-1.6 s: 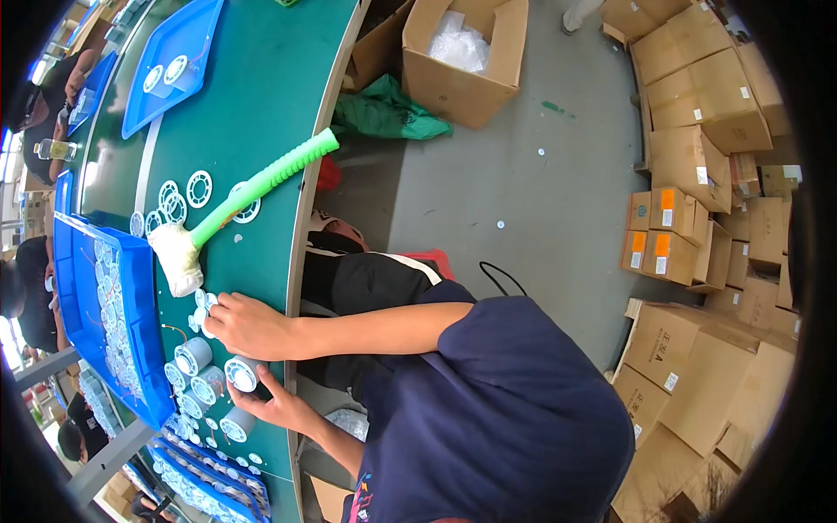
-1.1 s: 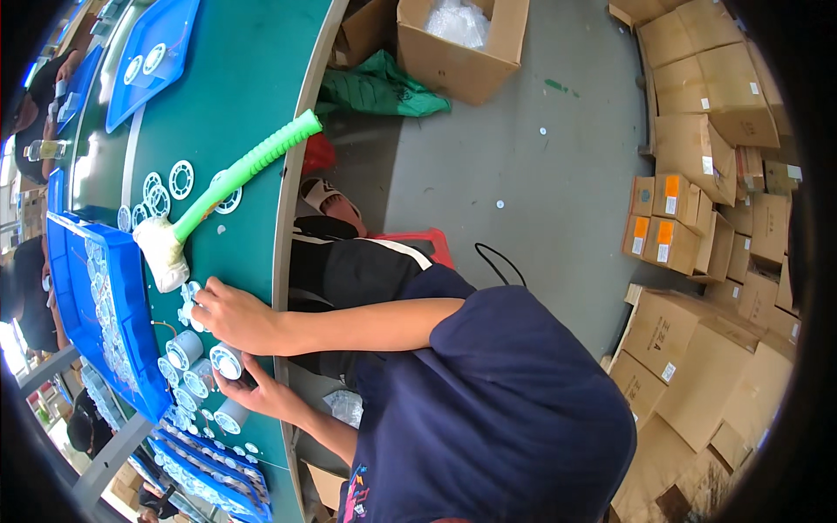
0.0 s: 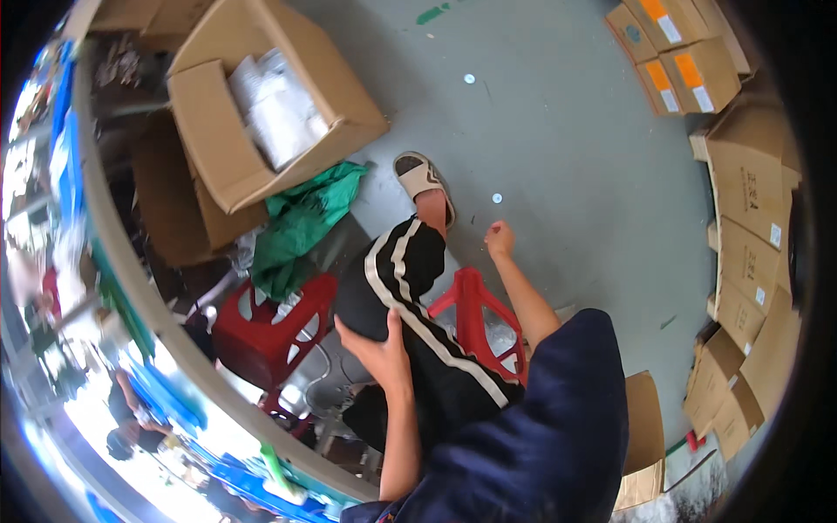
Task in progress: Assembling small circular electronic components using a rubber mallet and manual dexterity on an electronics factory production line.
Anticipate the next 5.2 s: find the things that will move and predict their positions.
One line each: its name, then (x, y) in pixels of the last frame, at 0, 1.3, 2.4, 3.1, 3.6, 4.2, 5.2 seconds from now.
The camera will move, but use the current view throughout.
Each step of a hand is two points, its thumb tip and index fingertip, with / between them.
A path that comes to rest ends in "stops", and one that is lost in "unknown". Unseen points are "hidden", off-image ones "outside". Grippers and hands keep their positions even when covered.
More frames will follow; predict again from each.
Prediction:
small white round cap: (497, 199) hidden (420, 482) (344, 493) (364, 494) (371, 499) (391, 481)
small white round cap: (469, 78) hidden hidden outside outside outside outside
left hand: (393, 311)/(334, 318) (429, 327)/(343, 332) outside outside outside outside outside
right hand: (488, 224)/(488, 224) (456, 92)/(458, 89) outside outside outside outside outside

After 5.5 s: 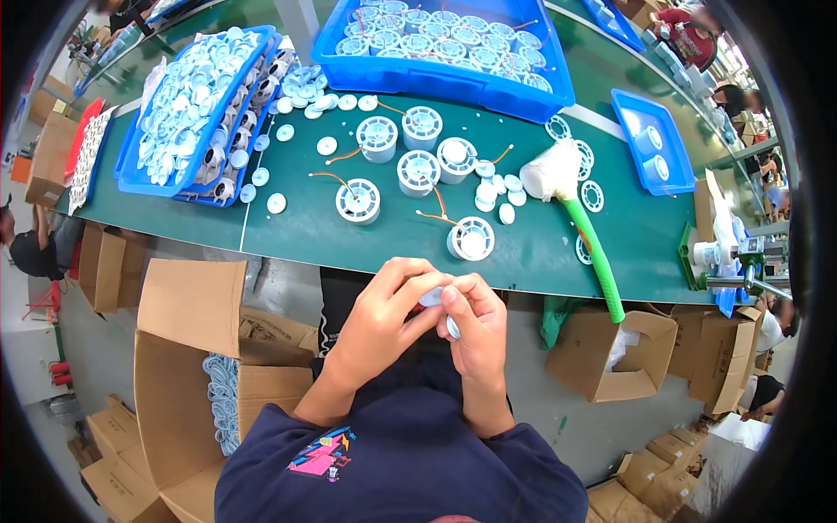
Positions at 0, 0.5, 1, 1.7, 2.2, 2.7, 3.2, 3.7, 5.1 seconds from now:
small white round cap: (433, 297) (345, 210) (347, 204) (352, 204) (362, 203) (358, 202) (362, 201) (292, 231) hidden
small white round cap: (452, 327) (530, 237) (524, 227) (533, 238) (416, 169) stops
small white round cap: (506, 213) (506, 213) (506, 213) (506, 213) (507, 212) (508, 210) (509, 185) (448, 143) hidden
left hand: (442, 309)/(445, 275) (357, 222)/(343, 196) (359, 219)/(346, 189) (357, 214)/(347, 189) (368, 215)/(358, 188) (365, 216)/(355, 190) (371, 214)/(360, 184) (298, 235)/(284, 215) (209, 360)/(180, 350)
right hand: (450, 290)/(438, 284) (524, 233)/(529, 218) (526, 238)/(533, 225) (524, 249)/(536, 230) (442, 177)/(443, 162) (502, 219)/(506, 208) (505, 200)/(512, 180) (441, 151)/(446, 135) (507, 188)/(501, 173)

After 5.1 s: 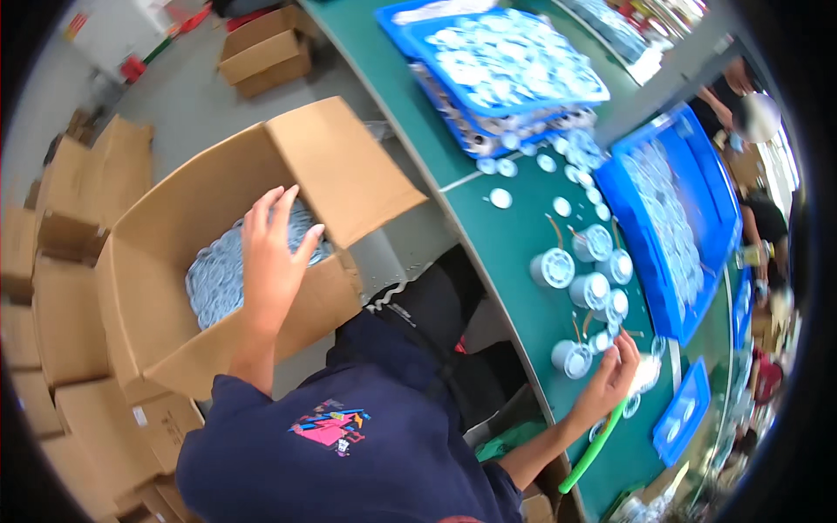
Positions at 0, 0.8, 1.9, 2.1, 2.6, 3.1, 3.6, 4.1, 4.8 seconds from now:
pale blue cylindrical motor housing with wire: (552, 268) (543, 268) (533, 299) (524, 317) (519, 368) (578, 379) stops
pale blue cylindrical motor housing with wire: (572, 358) (572, 358) (572, 358) (570, 353) (565, 326) stops
left hand: (311, 227)/(298, 193) (535, 285)/(545, 239) (515, 318)/(533, 276) (505, 334)/(527, 292) (496, 381)/(525, 345) (526, 412)/(558, 370) (254, 235)/(268, 201) (255, 252)/(272, 214) (254, 277)/(258, 240)
right hand: (611, 348)/(616, 336) (596, 341)/(606, 334) (581, 382)/(593, 371) (537, 363)/(569, 351) (583, 402)/(592, 400) (590, 432)/(596, 430) (620, 409)/(625, 402) (592, 420)/(597, 416) (588, 428)/(592, 423)

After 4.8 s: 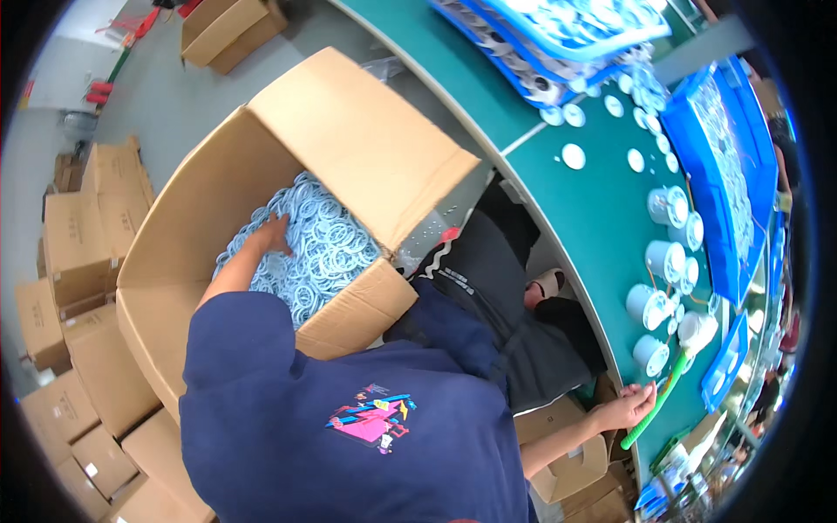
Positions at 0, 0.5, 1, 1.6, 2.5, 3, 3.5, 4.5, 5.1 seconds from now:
bunch of pale blue plastic rings: (272, 251) (259, 214) (231, 85) (716, 313) (716, 296) stops
left hand: (286, 260)/(279, 218) (257, 239)/(252, 222) (232, 105)/(228, 52) (702, 307)/(712, 309) (317, 172)/(305, 174) (369, 262)/(353, 218) (369, 268)/(352, 224) (332, 271)/(339, 247) (243, 237)/(242, 224)
right hand: (650, 383)/(654, 377) (657, 370)/(659, 366) (651, 365)/(655, 362) (651, 357)/(655, 357) (661, 358)/(661, 353) (665, 363)/(666, 364) (666, 359)/(665, 359) (659, 355)/(660, 353) (656, 356)/(656, 354)

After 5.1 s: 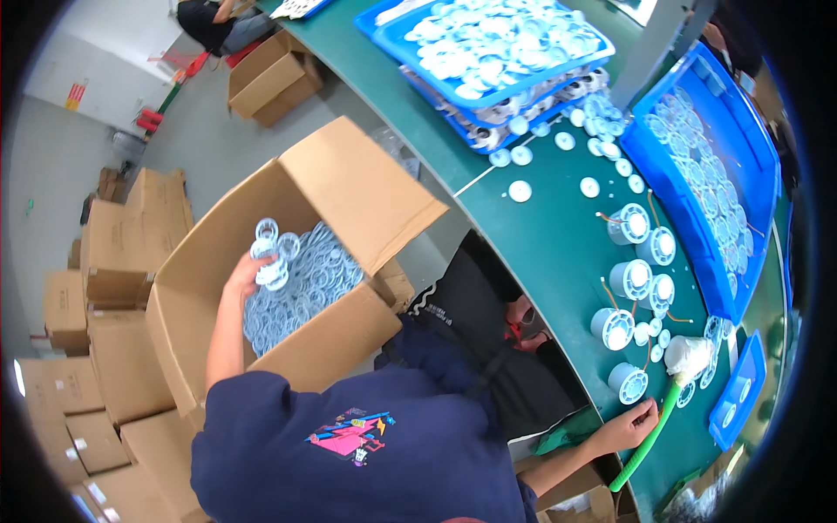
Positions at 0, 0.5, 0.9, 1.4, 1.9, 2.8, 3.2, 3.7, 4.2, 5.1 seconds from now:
pale blue cylindrical motor housing with wire: (628, 383) (628, 383) (628, 383) (628, 383) (628, 383) (628, 383) (627, 383) (612, 376) stops
small white round cap: (656, 354) (656, 354) (656, 354) (656, 354) (656, 354) (656, 354) (656, 354) (652, 346) (618, 381) (610, 379)
bunch of pale blue plastic rings: (272, 254) (270, 196) (696, 330) (695, 368) (702, 381) stops
pale blue spoked ring cover: hidden hidden hidden hidden (711, 451) (626, 412) (631, 411) (637, 414) (637, 414) (622, 417)
left hand: (274, 260)/(275, 250) (278, 199)/(284, 176) (678, 341)/(700, 322) (699, 363)/(710, 367) (688, 392)/(707, 396) (569, 396)/(599, 361) (603, 393)/(638, 362) (591, 386)/(622, 358) (586, 388)/(622, 359) (588, 392)/(623, 365)
right hand: (651, 401)/(652, 399) (649, 401)/(650, 400) (635, 397)/(636, 397) (644, 396)/(645, 394) (699, 439)/(710, 444) (635, 431)/(641, 421) (615, 413)/(640, 407) (636, 353)/(646, 351) (622, 382)/(627, 378) (606, 419)/(639, 412)

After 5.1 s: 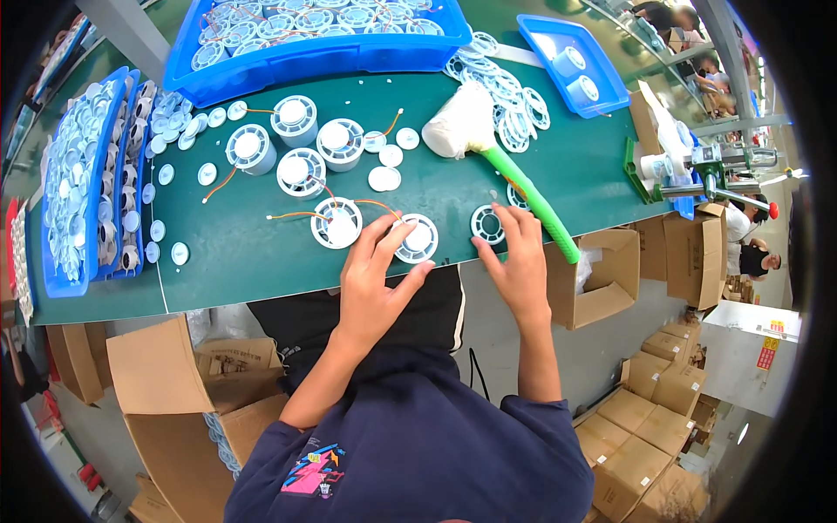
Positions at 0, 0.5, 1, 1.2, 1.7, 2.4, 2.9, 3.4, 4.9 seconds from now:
mallet with green handle and white wrapped head: (510, 171) (510, 171) (510, 171) (510, 171) (510, 171) (508, 161) (521, 202) (537, 306) (505, 209)
pale blue cylindrical motor housing with wire: (413, 239) (417, 238) (428, 237) (427, 239) (427, 239) (430, 237) (431, 238) (425, 239) (436, 238)
small white round cap: (417, 238) (422, 233) (432, 233) stops
pale blue spoked ring cover: (489, 225) (488, 226) (433, 233) stops
left hand: (421, 266)/(405, 220) (426, 259)/(403, 215) (430, 261)/(404, 212) (429, 259)/(405, 214) (446, 259)/(412, 213) (450, 258)/(414, 214) (452, 256)/(411, 212) (439, 257)/(394, 205) (434, 259)/(404, 218)
right hand: (479, 244)/(495, 205) (484, 246)/(496, 205) (423, 255)/(438, 212) (425, 257)/(437, 212) (427, 258)/(437, 215) (499, 164)/(507, 146) (519, 205)/(521, 223) (513, 303)/(517, 275) (426, 265)/(433, 215)

